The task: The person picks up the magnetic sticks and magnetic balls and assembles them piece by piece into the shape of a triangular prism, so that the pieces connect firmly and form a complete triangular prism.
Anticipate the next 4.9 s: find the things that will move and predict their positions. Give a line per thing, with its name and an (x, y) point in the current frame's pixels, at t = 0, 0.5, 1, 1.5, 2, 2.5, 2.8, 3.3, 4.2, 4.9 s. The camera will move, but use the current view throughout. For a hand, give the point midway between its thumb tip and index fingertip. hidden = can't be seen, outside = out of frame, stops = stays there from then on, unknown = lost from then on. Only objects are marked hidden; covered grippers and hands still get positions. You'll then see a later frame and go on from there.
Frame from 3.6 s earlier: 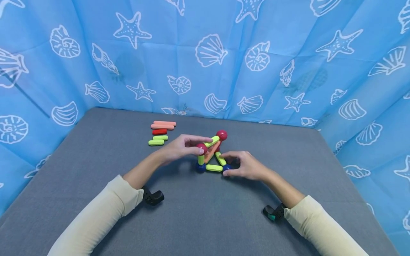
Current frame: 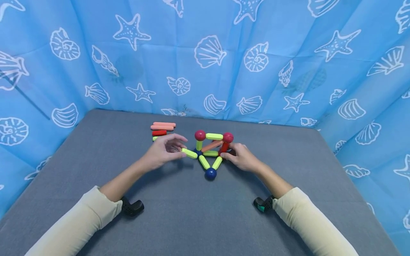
short lime magnetic stick: (189, 153) (209, 165) stops
red magnetic ball: hidden hidden hidden hidden hidden hidden (236, 121) (213, 150) (213, 157) (213, 157)
left hand: (190, 149) (214, 161) (216, 160) (201, 161) (203, 151) stops
right hand: (225, 155) (225, 155) (225, 154) (225, 155) (228, 144) (226, 136) (239, 120) (217, 148) (228, 142) (225, 153)

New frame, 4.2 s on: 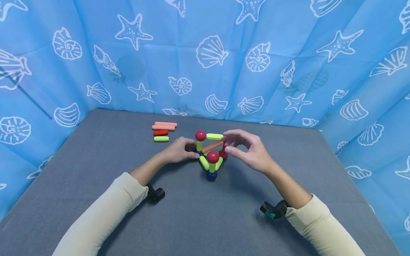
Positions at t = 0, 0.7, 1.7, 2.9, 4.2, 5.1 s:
long peach magnetic stick: (163, 127) (163, 127) (163, 127) (182, 142) (206, 158) (206, 157)
left hand: (203, 153) (203, 153) (158, 123) (177, 128) (205, 139) (207, 144)
right hand: (229, 142) (227, 153) stops

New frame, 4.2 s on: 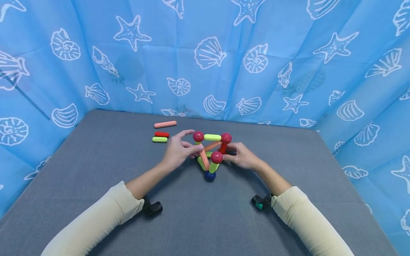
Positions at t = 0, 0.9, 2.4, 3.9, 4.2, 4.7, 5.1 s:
short lime magnetic stick: (213, 168) (213, 168) (213, 168) (213, 168) (213, 168) (209, 170) (204, 169)
red magnetic ball: (217, 157) (217, 157) (217, 157) (217, 157) (217, 157) (212, 161) (205, 159)
short lime magnetic stick: (160, 139) (160, 139) (166, 136) (209, 148) (209, 148) (205, 148) (202, 146)
left hand: (203, 139) (206, 144) (167, 134) (204, 142) (204, 143) (202, 143) (199, 141)

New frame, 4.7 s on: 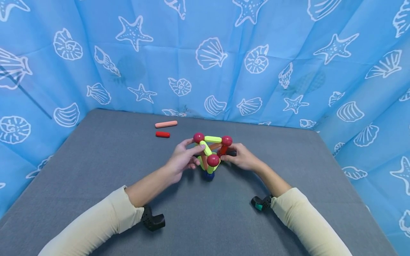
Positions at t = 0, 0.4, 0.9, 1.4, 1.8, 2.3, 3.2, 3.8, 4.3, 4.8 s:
short lime magnetic stick: (210, 169) (205, 168) (198, 168) (197, 160) (199, 157) stops
red magnetic ball: (213, 160) (206, 159) (199, 158) (197, 150) (199, 147) (203, 147) stops
long peach magnetic stick: (204, 161) (205, 158) (206, 154) (207, 151) (209, 149) (214, 147) stops
short lime magnetic stick: (206, 148) (203, 146) (201, 146) (206, 141) (210, 138) (214, 139) stops
long peach magnetic stick: (166, 124) (166, 124) (166, 124) (166, 124) (166, 124) (166, 124) (170, 122) (186, 152) (190, 159) (211, 165)
left hand: (203, 143) (200, 141) (203, 160) (203, 157) (203, 154) (163, 120) (163, 119) (179, 146) (181, 151) (202, 154)
right hand: (223, 154) (223, 156) (223, 164) (228, 161) (219, 150) stops

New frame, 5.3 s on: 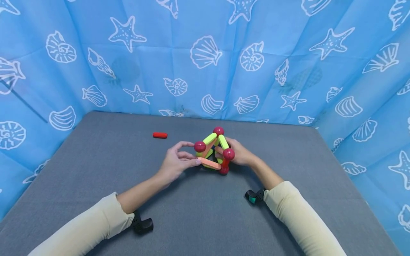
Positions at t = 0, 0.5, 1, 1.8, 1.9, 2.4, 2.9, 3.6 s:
short red magnetic stick: (160, 135) (160, 135) (160, 135) (160, 135) (160, 135) (169, 133) (210, 143) (215, 149)
left hand: (201, 153) (205, 151) (207, 151) (164, 132) (163, 133) (171, 131) (211, 140) (217, 150)

